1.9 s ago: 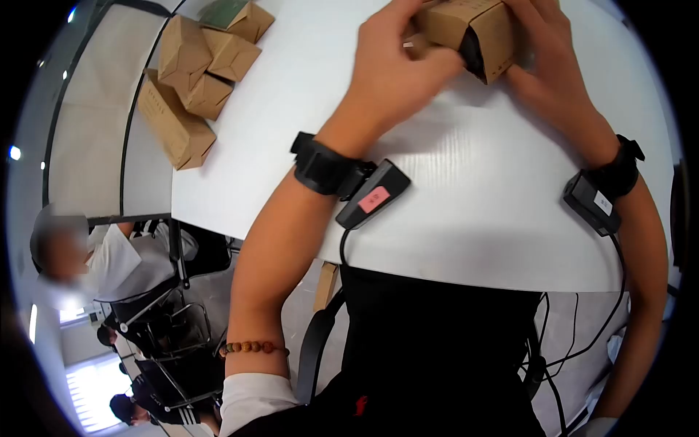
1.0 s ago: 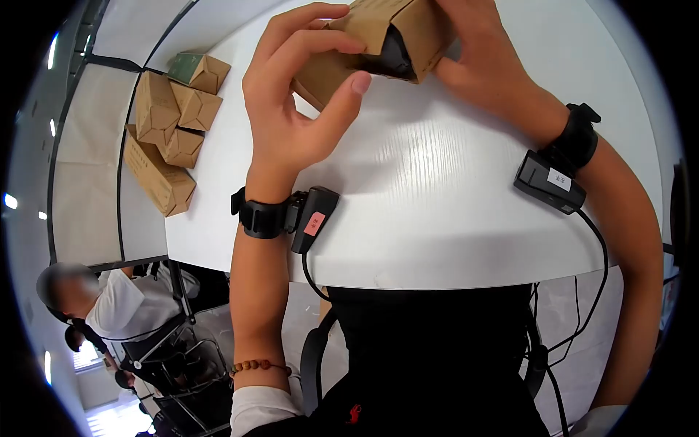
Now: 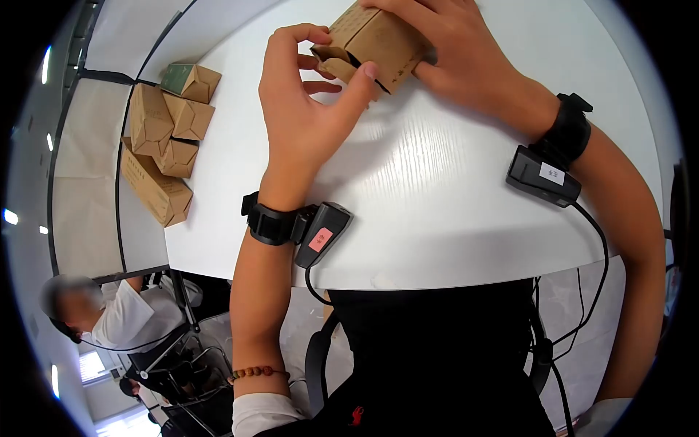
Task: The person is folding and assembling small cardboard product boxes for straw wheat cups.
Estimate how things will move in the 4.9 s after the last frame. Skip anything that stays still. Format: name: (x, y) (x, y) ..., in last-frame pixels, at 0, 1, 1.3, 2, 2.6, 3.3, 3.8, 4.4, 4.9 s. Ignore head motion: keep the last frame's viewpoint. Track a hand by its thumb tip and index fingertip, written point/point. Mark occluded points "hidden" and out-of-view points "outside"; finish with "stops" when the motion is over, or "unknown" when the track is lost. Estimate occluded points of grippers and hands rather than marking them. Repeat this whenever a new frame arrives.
brown and green cardboard cup box: (377, 46) (369, 57) (376, 43) (354, 17) (381, 32) (389, 32) (387, 54) (389, 59) (390, 64)
left hand: (378, 72)/(334, 34) (333, 89)/(305, 36) (356, 82)/(313, 30) (336, 49)/(303, 28) (397, 124)/outside (397, 84)/(358, 15) (393, 71)/(357, 24) (375, 71)/(367, 53) (381, 76)/(359, 49)
right hand: (417, 47)/(375, 0) (394, 78)/(362, 18) (399, 76)/(363, 12) (396, 61)/outside (388, 57)/outside (388, 70)/(359, 2) (388, 68)/(366, 16) (384, 68)/(366, 24) (392, 62)/(372, 30)

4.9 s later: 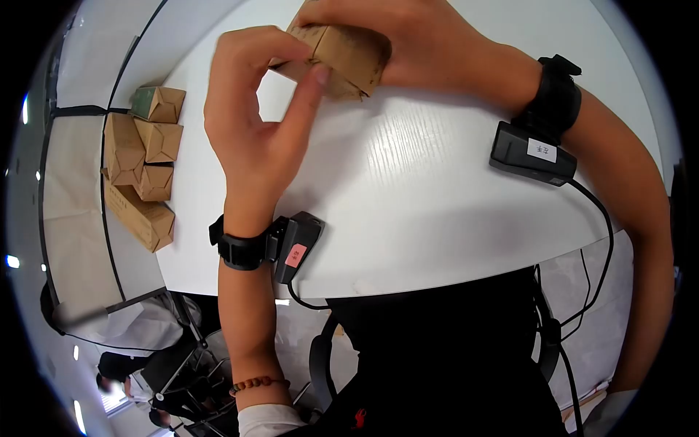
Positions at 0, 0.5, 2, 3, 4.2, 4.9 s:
brown and green cardboard cup box: (336, 55) (334, 47) (284, 4) (351, 19) (339, 19) (319, 26)
left hand: (328, 71)/(295, 46) (330, 67)/(292, 8) (216, 49)/(189, 58) (288, 60)/(276, 20) (301, 68)/(306, 51) (343, 82)/(234, 26)
right hand: (343, 52)/(310, 21) (343, 58)/(312, 14) (384, 13)/outside outside outside (362, 13)/outside

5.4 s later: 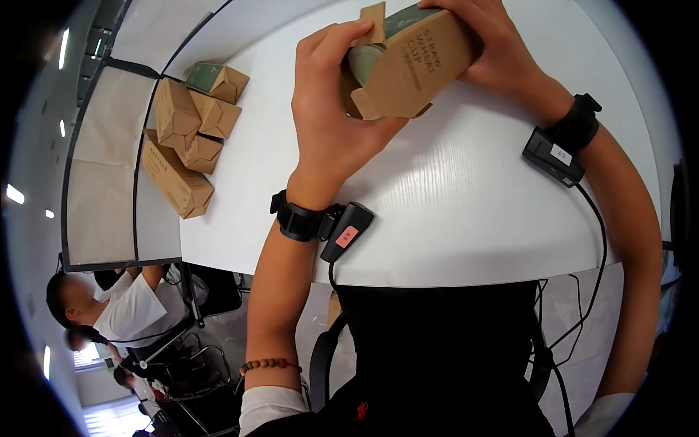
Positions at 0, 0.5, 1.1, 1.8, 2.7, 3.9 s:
brown and green cardboard cup box: (410, 60) (343, 88) (281, 78) (111, 320) (94, 316) (257, 211)
left hand: (408, 102)/(362, 17) (393, 96)/(377, 58) (406, 107)/(398, 75) (161, 303)/(154, 281) (125, 325)/(126, 317) (146, 277)/(128, 268)
right hand: (436, 54)/(428, 7) (407, 102)/(393, 13) (416, 95)/(393, 29) (424, 30)/outside (405, 55)/(397, 19) (413, 77)/(407, 79)

